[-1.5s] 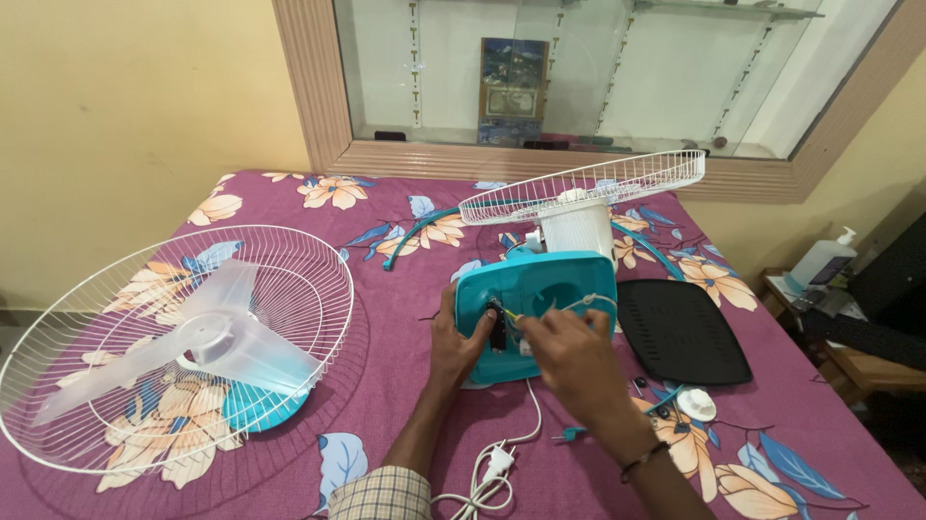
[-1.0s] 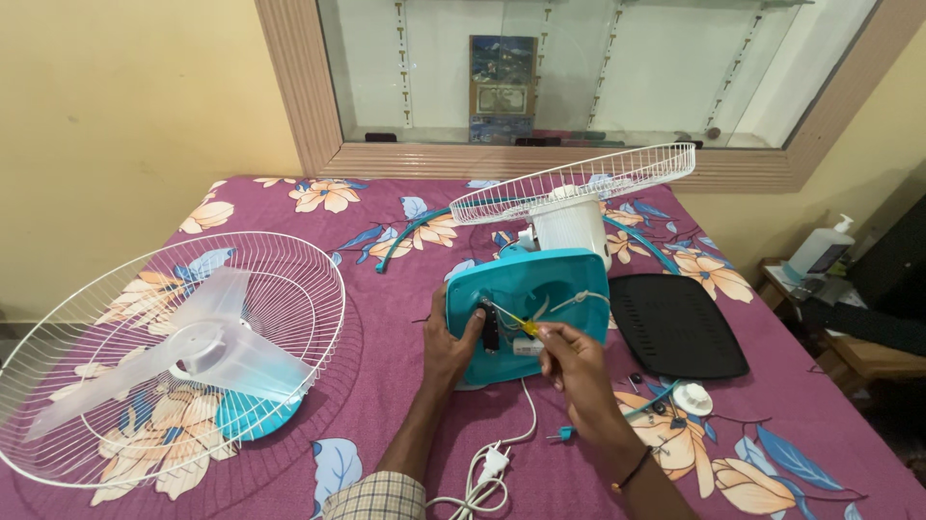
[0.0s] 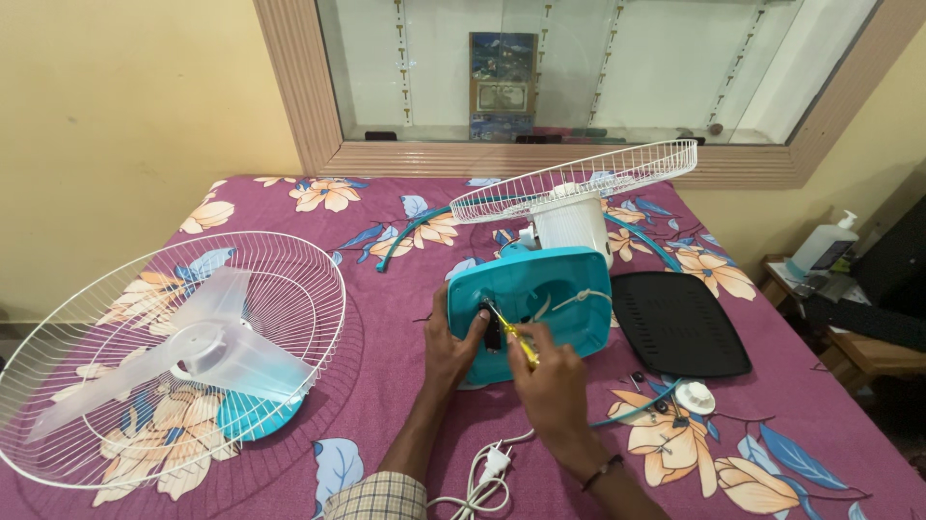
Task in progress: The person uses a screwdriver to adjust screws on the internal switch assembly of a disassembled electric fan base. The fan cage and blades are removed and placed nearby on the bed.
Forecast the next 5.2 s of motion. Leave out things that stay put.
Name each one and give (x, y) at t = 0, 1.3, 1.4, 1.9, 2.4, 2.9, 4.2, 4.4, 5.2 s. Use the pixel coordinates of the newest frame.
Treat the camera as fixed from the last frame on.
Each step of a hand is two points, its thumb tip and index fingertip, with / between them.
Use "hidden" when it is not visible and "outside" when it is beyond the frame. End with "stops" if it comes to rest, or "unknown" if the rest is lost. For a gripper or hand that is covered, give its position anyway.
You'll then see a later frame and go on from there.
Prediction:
left hand: (487, 312)/(463, 280) (470, 308)/(459, 280) (469, 307)/(458, 278) (450, 305)/(459, 281) (442, 300)/(461, 283) (444, 300)/(460, 283) (471, 312)/(461, 286) (471, 312)/(462, 287) (479, 312)/(464, 286)
right hand: (510, 341)/(519, 329) (538, 333)/(523, 334) (538, 333)/(524, 333) (527, 336)/(530, 329) (512, 344)/(513, 324) (522, 348)/(517, 332) (530, 337)/(520, 329) (529, 338)/(519, 329) (515, 331)/(516, 320)

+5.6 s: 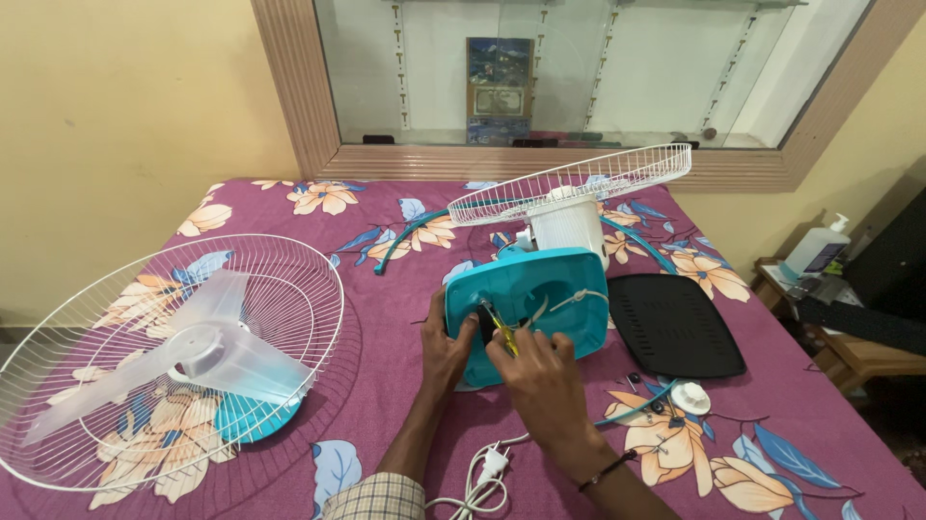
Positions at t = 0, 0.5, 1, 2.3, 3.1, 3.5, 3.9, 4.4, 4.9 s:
yellow-handled screwdriver: (505, 332) (527, 326) (518, 334) (509, 336) (521, 335) (515, 334) (516, 335) (527, 329) (516, 330)
left hand: (473, 314)/(460, 286) (472, 314)/(458, 287) (470, 313)/(459, 288) (473, 315)/(458, 288) (454, 314)/(451, 280) (447, 314)/(453, 291) (453, 315)/(453, 290) (459, 314)/(452, 289) (462, 313)/(454, 288)
right hand: (511, 357)/(497, 336) (535, 328)/(522, 320) (527, 341)/(516, 332) (520, 356)/(498, 330) (535, 341)/(522, 341) (527, 340)/(516, 347) (528, 337)/(515, 336) (524, 323)/(531, 327) (523, 348)/(514, 334)

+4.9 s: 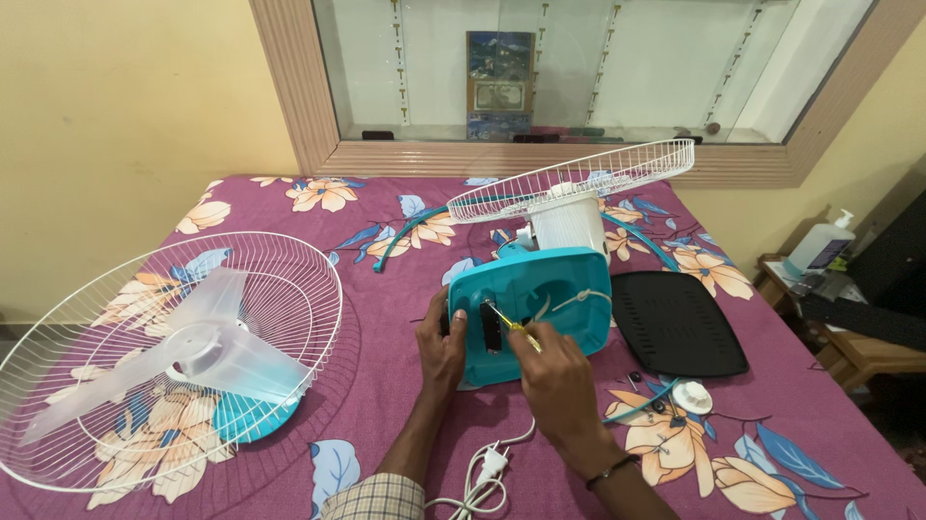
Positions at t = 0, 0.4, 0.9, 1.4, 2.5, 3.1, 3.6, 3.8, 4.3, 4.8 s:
yellow-handled screwdriver: (517, 328) (537, 324) (522, 333) (517, 333) (520, 325) (512, 319) (530, 330) stops
right hand: (523, 347)/(514, 332) (541, 340)/(543, 329) (531, 340)/(521, 328) (525, 341)/(514, 324) (521, 324)/(520, 314) (531, 344)/(511, 329) (535, 335)/(528, 320) (536, 344)/(527, 326) (528, 342)/(522, 327) (529, 340)/(524, 324)

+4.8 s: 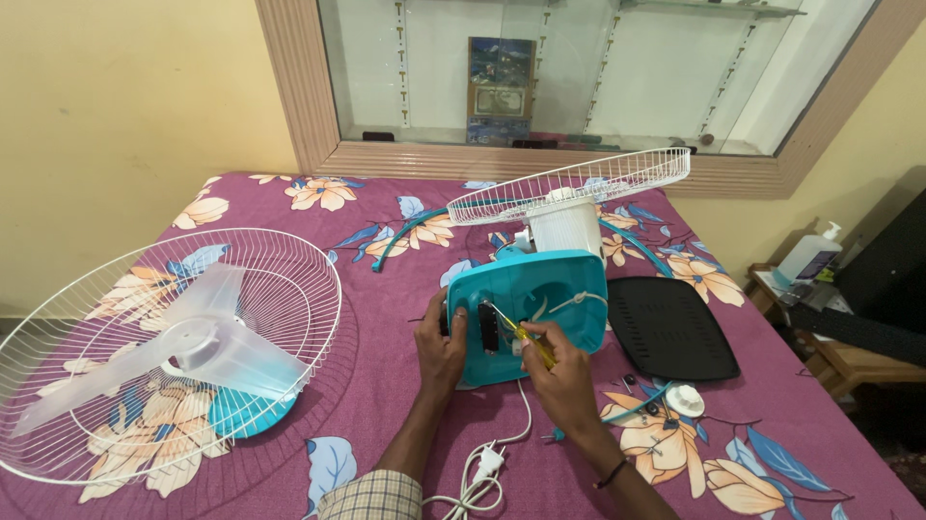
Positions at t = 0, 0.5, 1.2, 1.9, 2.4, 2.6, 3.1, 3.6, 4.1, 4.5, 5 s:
yellow-handled screwdriver: (522, 335) (521, 335) (520, 335) (514, 322) (535, 317) (535, 324) (522, 331) (520, 329) (504, 324) (516, 320) (522, 332)
right hand: (525, 342)/(521, 326) (525, 345)/(521, 329) (524, 342)/(520, 325) (532, 350)/(506, 318) (537, 329)/(533, 304) (544, 326)/(533, 314) (531, 335)/(520, 324) (528, 334)/(520, 320) (511, 352)/(505, 327) (529, 346)/(522, 326) (533, 334)/(520, 327)

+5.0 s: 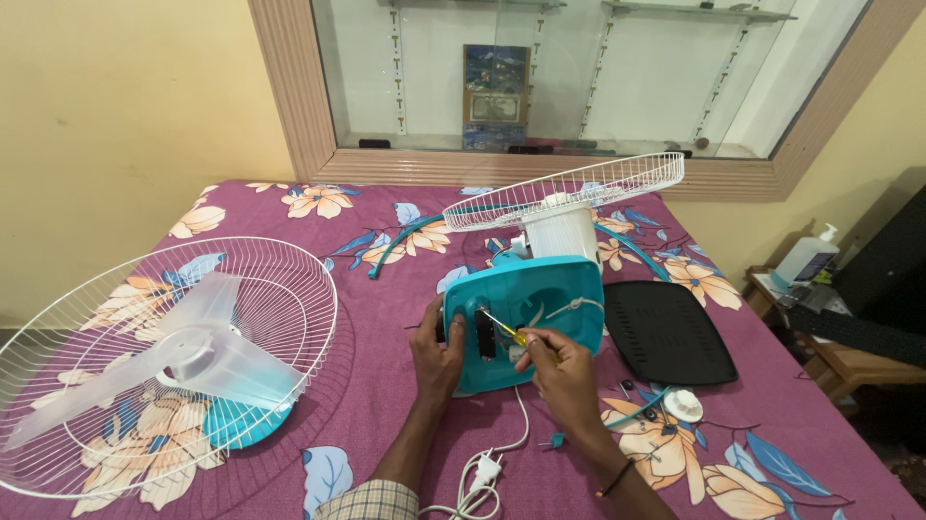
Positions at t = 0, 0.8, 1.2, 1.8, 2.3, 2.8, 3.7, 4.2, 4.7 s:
yellow-handled screwdriver: (519, 338) (517, 338) (508, 340) (520, 322) (590, 341) (584, 401) stops
right hand: (530, 339)/(518, 333) (530, 339)/(517, 331) (509, 348)/(514, 340) (533, 346)/(528, 331) (586, 354)/(583, 335) (576, 404)/(568, 393) (549, 356)/(544, 347) (492, 316)/(491, 292) (478, 319)/(480, 305)

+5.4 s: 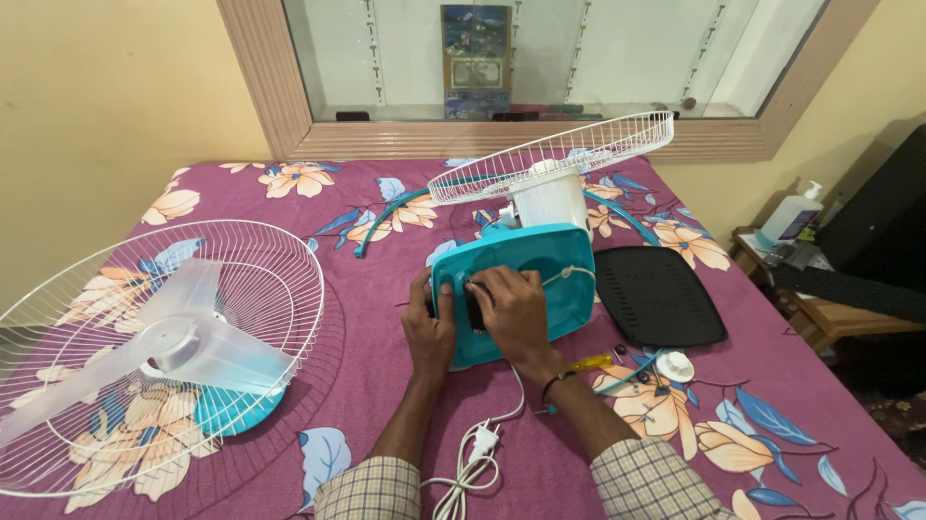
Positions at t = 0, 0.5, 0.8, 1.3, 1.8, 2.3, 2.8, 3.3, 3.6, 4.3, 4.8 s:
right hand: (469, 286)/(474, 282) (473, 288)/(475, 277) (476, 287)/(477, 278) (469, 289)/(472, 282) (471, 292)/(469, 276) (474, 292)/(470, 279) (462, 281)/(476, 289) (468, 292)/(470, 283) (473, 294)/(466, 286) (489, 272)/(490, 297) (468, 281)/(473, 291)

